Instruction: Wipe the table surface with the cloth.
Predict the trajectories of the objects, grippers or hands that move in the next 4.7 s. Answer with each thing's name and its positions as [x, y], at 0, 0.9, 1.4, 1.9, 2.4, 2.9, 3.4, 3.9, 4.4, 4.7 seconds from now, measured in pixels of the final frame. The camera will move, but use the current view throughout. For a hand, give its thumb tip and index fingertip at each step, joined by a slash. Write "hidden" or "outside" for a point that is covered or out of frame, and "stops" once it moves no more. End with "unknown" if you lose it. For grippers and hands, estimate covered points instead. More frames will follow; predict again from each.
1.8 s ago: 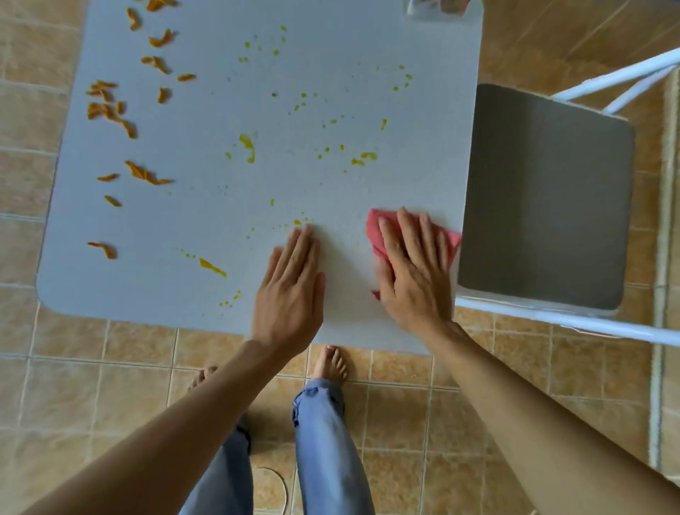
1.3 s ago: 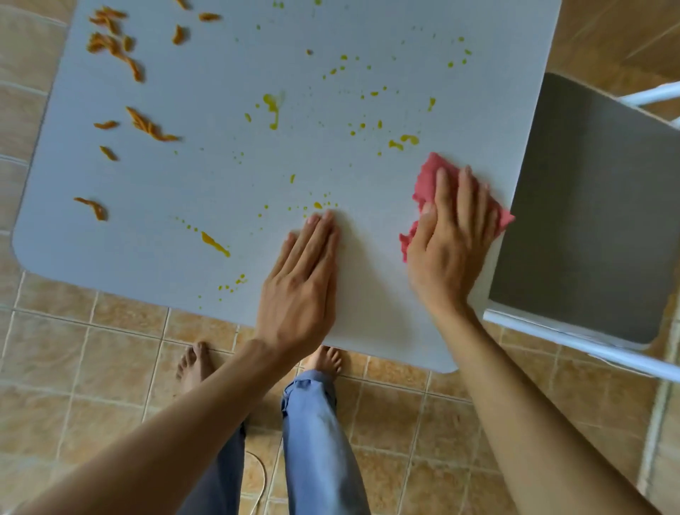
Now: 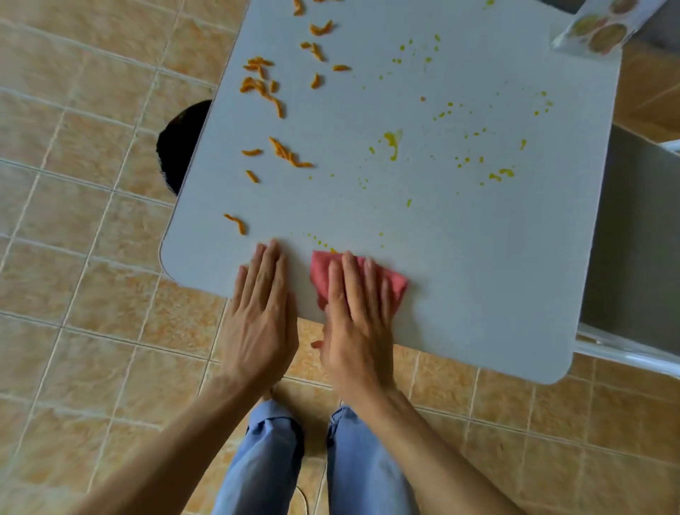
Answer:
pink cloth: [353, 287] [372, 211] [432, 174] [531, 165] [536, 106] [526, 109] [411, 135] [445, 117] [345, 128] [445, 86]
left hand: [285, 293]/[274, 255] [268, 300]/[265, 253] [336, 231]/[322, 193] [378, 169]/[339, 139] [377, 168]/[339, 138] [376, 167]/[339, 137] [374, 166]/[340, 137] [347, 202]/[335, 162] [317, 192]/[300, 150] [345, 148]/[330, 107]
right hand: [328, 318]/[342, 263] [330, 228]/[361, 189] [406, 214]/[425, 156] [500, 173]/[519, 148] [520, 124]/[523, 92] [504, 109]/[523, 89] [397, 156]/[383, 127] [435, 130]/[444, 104] [324, 163]/[339, 112] [426, 95]/[447, 77]

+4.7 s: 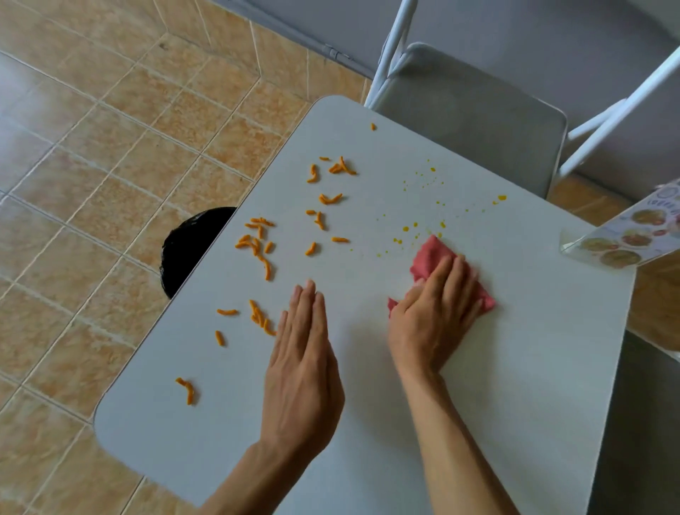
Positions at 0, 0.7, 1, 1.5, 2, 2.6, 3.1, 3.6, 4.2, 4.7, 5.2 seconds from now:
pink cloth: [444, 278] [444, 261] [483, 234] [462, 179] [392, 179] [414, 220] [454, 275] [597, 337] [536, 420] outside outside
left hand: [320, 343]/[314, 297] [382, 265]/[371, 229] [392, 263]/[378, 228] [392, 262]/[380, 225] [390, 262]/[381, 226] [363, 287]/[348, 250] [410, 299]/[402, 248] [462, 313]/[455, 271] [450, 331]/[450, 287] [405, 479]/[407, 421] [406, 479]/[408, 421]
right hand: [423, 285]/[448, 266] [423, 281]/[439, 245] [462, 246]/[473, 217] [456, 190]/[458, 165] [389, 197]/[384, 169] [397, 239]/[402, 209] [449, 307]/[449, 261] [573, 345]/[596, 322] [514, 446]/[532, 400] outside/[538, 510] outside/[445, 512]

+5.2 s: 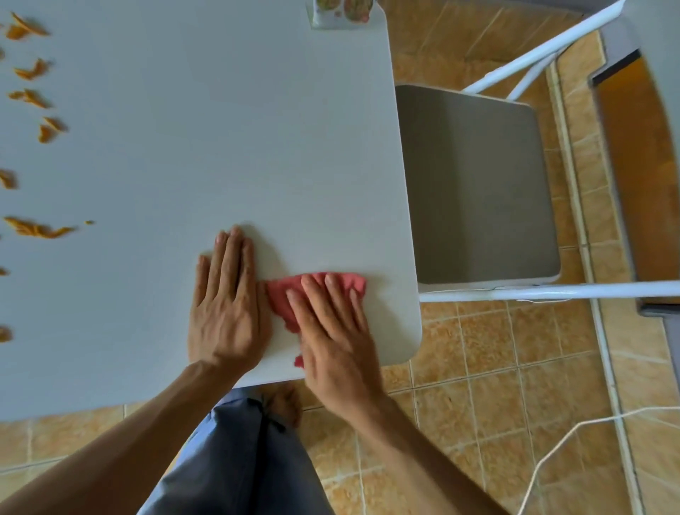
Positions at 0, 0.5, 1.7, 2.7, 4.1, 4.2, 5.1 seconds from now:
pink cloth: [311, 303] [287, 210] [347, 296] [164, 268] [93, 272] [86, 221] [193, 154]
orange food scraps: [30, 133] [30, 133] [30, 133] [30, 133] [30, 133] [51, 154] [102, 198]
left hand: [255, 281]/[236, 239] [207, 307]/[179, 265] [171, 323]/[145, 283] outside outside outside outside
right hand: [306, 325]/[302, 286] [283, 231]/[272, 196] [335, 317]/[337, 280] [138, 302]/[148, 257] [73, 306]/[81, 260] [67, 253]/[78, 208] [174, 172]/[195, 139]

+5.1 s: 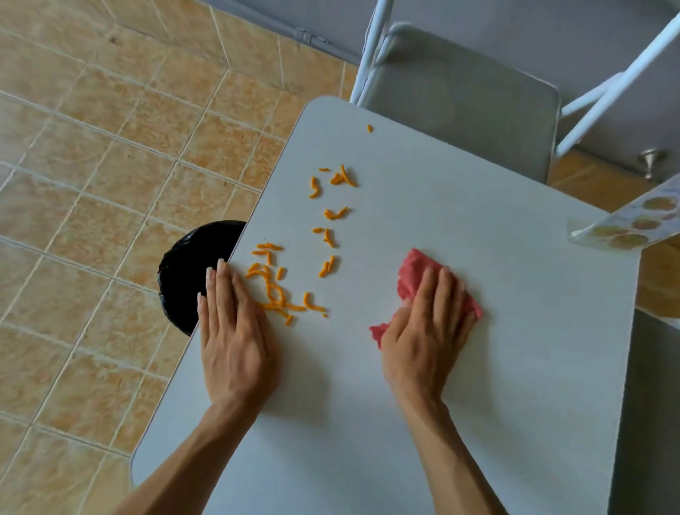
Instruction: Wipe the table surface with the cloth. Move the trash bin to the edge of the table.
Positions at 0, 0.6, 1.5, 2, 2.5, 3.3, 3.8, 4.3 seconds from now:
pink cloth: [430, 291] [394, 127] [307, 173] [389, 187] [414, 274] [389, 328] stops
black trash bin: [198, 271] [198, 271] [198, 271] [198, 271] [198, 271] [198, 271] [198, 271] [222, 268]
left hand: [253, 304]/[229, 269] [248, 292]/[218, 259] [256, 285]/[229, 251] [255, 281]/[227, 251] [257, 282]/[228, 251] [152, 278]/[158, 248] [126, 283]/[124, 250] [172, 278]/[171, 245]
right hand: [413, 305]/[436, 277] [383, 134]/[382, 107] [303, 189]/[284, 169] [371, 212]/[376, 178] [390, 290]/[412, 261] [184, 281]/[194, 253] [218, 282]/[245, 246] [244, 288]/[269, 257]

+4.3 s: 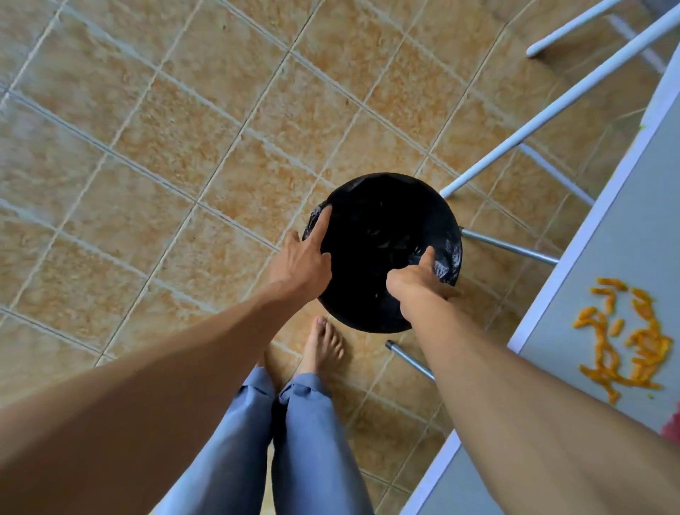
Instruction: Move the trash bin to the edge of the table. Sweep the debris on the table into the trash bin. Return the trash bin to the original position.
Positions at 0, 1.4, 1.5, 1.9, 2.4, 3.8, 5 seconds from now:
pink cloth: [673, 427] [677, 409] [651, 411] [633, 390] [603, 302] [575, 305] hidden
black trash bin: [382, 253] [426, 229] [431, 246] [444, 283] [474, 296] [438, 267] [312, 198]
orange food scraps: [623, 338] [623, 338] [623, 338] [623, 338] [558, 310] [294, 228] [294, 228]
left hand: [321, 250]/[325, 203] [304, 253]/[348, 117] [317, 262]/[363, 142] [355, 299]/[406, 193] [388, 319]/[450, 214] [347, 300]/[369, 203] [249, 239]/[231, 179]
right hand: [401, 284]/[434, 250] outside outside outside [664, 340]/outside [624, 353]/[632, 297] [390, 221]/[385, 177]

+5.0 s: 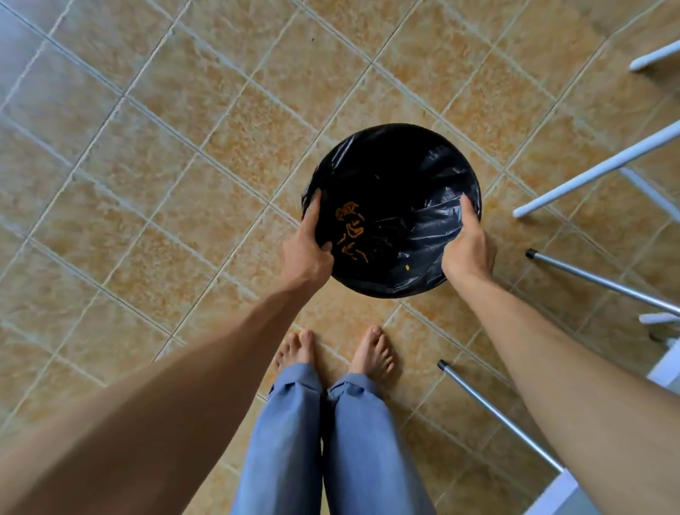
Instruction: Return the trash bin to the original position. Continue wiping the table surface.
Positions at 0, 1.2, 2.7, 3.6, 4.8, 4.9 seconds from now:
black trash bin: [391, 210] [399, 227] stops
left hand: [326, 245]/[317, 187] [655, 451]/outside outside outside outside outside
right hand: [470, 240]/[468, 194] outside outside outside outside outside

